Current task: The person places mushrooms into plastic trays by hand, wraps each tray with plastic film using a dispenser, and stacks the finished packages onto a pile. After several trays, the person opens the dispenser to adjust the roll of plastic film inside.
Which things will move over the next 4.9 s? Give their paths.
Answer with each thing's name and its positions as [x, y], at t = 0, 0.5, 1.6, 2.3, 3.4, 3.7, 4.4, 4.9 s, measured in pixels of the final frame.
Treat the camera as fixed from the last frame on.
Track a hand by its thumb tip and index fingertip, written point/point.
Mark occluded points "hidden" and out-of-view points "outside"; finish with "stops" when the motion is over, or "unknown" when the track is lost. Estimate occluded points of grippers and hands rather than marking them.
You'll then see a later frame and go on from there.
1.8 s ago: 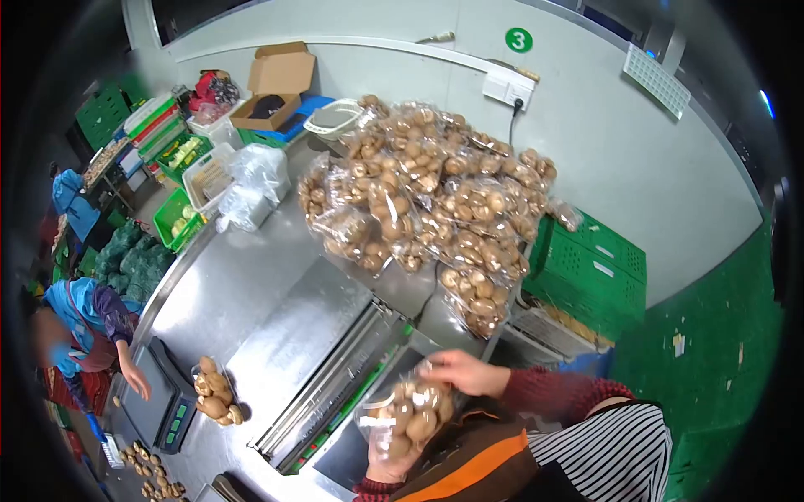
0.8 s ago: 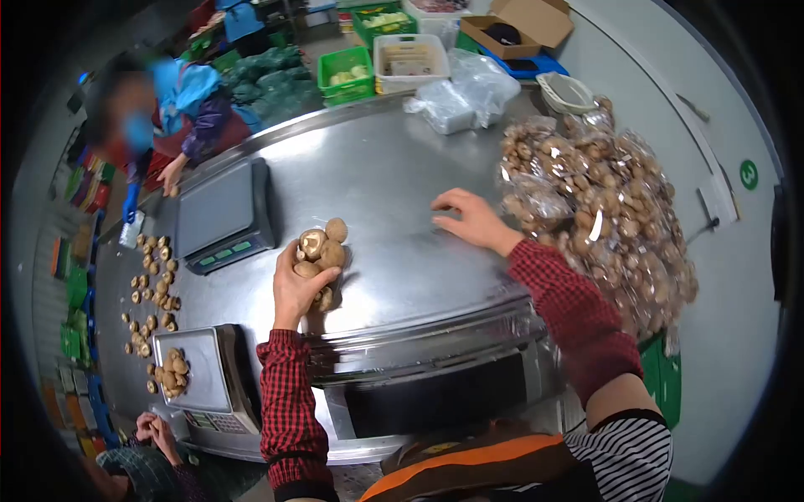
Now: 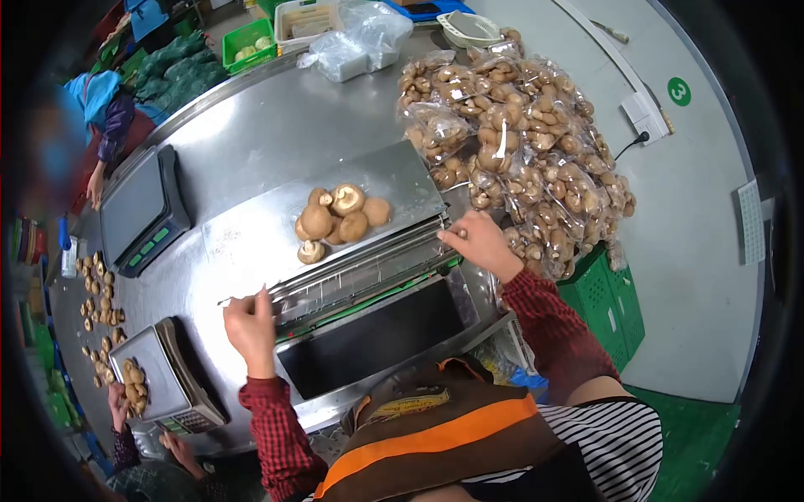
tray of mushrooms: [339, 220] [339, 220] [339, 217] [392, 326] [435, 419] [474, 347] [495, 223] [479, 209]
left hand: [270, 287]/[260, 293] [246, 294]/[252, 320] [289, 244]/[285, 240] [329, 332]/[326, 351] [424, 393]/[452, 407] [453, 327]/[480, 333] [446, 304]/[453, 310] [325, 322]/[323, 315]
right hand: [438, 233]/[446, 229] [447, 194]/[457, 209] [385, 193]/[388, 185] [445, 294]/[443, 304] [482, 387]/[461, 371] [502, 340]/[493, 319] [510, 230]/[514, 229] [490, 213]/[499, 205]

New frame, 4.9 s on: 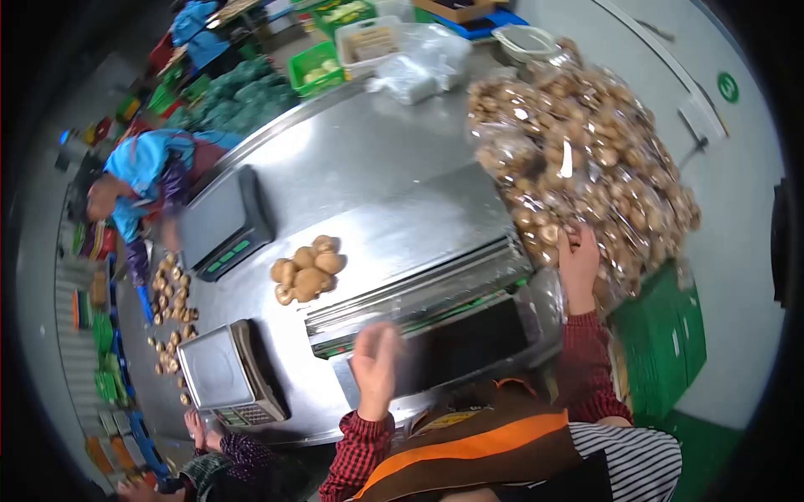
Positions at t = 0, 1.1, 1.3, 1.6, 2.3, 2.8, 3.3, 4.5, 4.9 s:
tray of mushrooms: [308, 270] [308, 270] [308, 270] [308, 270] [413, 246] [407, 251] [444, 337] [538, 362] [573, 295]
left hand: [391, 334]/[390, 327] [345, 284]/[325, 278] [359, 317]/[347, 325] [359, 314]/[357, 332] [395, 279]/[366, 225] [363, 274]/[360, 273] [394, 341]/[388, 359] [509, 354]/[528, 364] [468, 350]/[476, 354]
right hand: [553, 234]/[563, 226] [483, 227]/[490, 214] [504, 259]/[518, 258] [503, 250]/[511, 265] [435, 176]/[434, 191] [450, 206]/[451, 216] [503, 318]/[496, 329] [566, 374]/[568, 354] [570, 313]/[586, 305]

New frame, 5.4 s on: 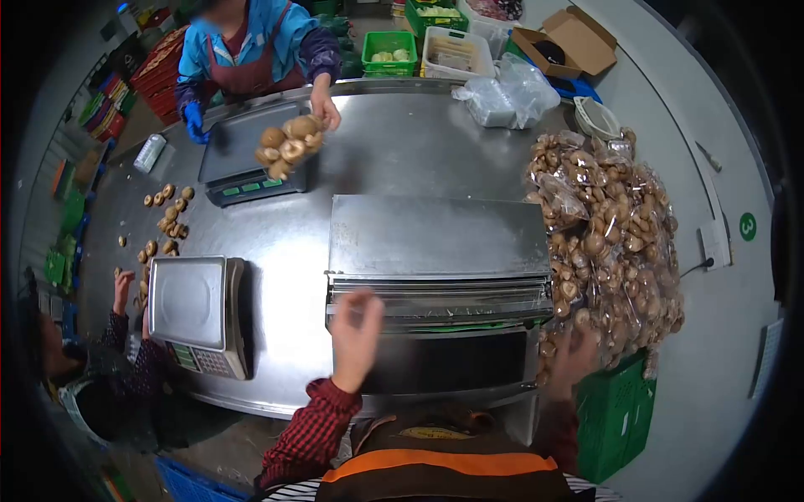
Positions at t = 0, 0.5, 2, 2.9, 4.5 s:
tray of mushrooms: [289, 144] [359, 191] [503, 236] [463, 249] [476, 451]
left hand: [377, 301]/[368, 291] [384, 224]/[319, 188] [376, 239]/[374, 268] [434, 251]/[424, 223] [487, 418]/[488, 415]
right hand: [565, 332]/[574, 325] [380, 152]/[381, 158] [595, 229]/[596, 246] [506, 235]/[510, 238] [481, 448]/[476, 440]

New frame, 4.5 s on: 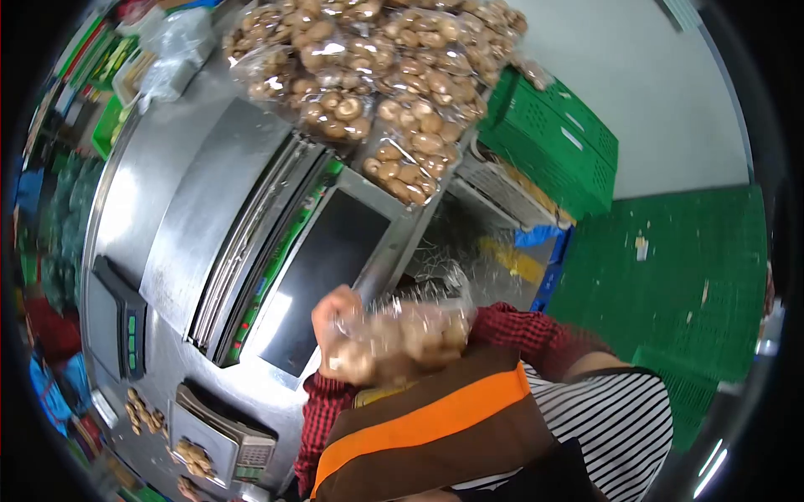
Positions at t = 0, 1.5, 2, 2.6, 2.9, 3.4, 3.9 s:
steel film dispenser lid: [216, 213] [217, 217] [211, 217] [144, 187] [150, 180] stops
yellow roll of plastic film: hidden hidden hidden [207, 206] [218, 204] [202, 209] [193, 229]
left hand: [361, 311]/[360, 308] [180, 340]/[179, 332] [188, 340]/[174, 341] [93, 312]/[94, 305] [185, 288]/[180, 279] [175, 287]/[158, 267] [155, 294]/[152, 285]
right hand: [390, 341]/[380, 336] [293, 117]/[295, 115] [301, 127]/[308, 118] [247, 152]/[240, 133] [238, 196]/[211, 173] [232, 199]/[202, 182] [223, 221]/[197, 202]

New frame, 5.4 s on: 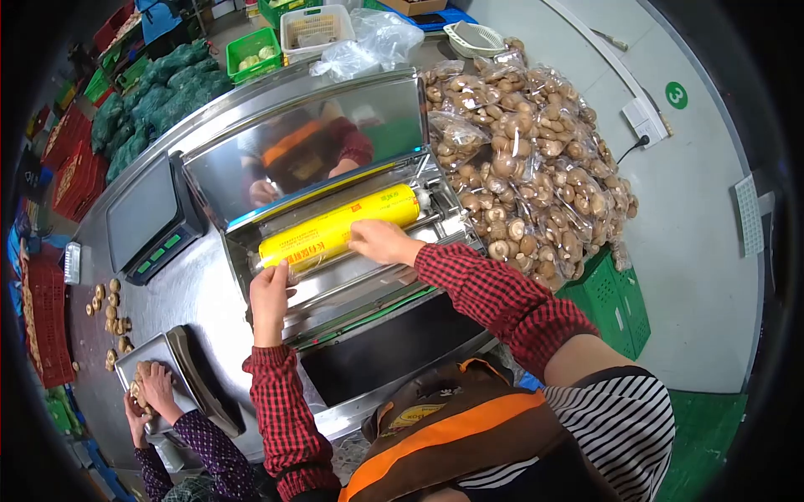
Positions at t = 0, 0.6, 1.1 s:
left hand: [281, 263]/[291, 272] [293, 254]/[290, 269] [321, 261]/[312, 252]
right hand: [352, 246]/[356, 238] [368, 238]/[362, 231] [378, 243]/[381, 231]

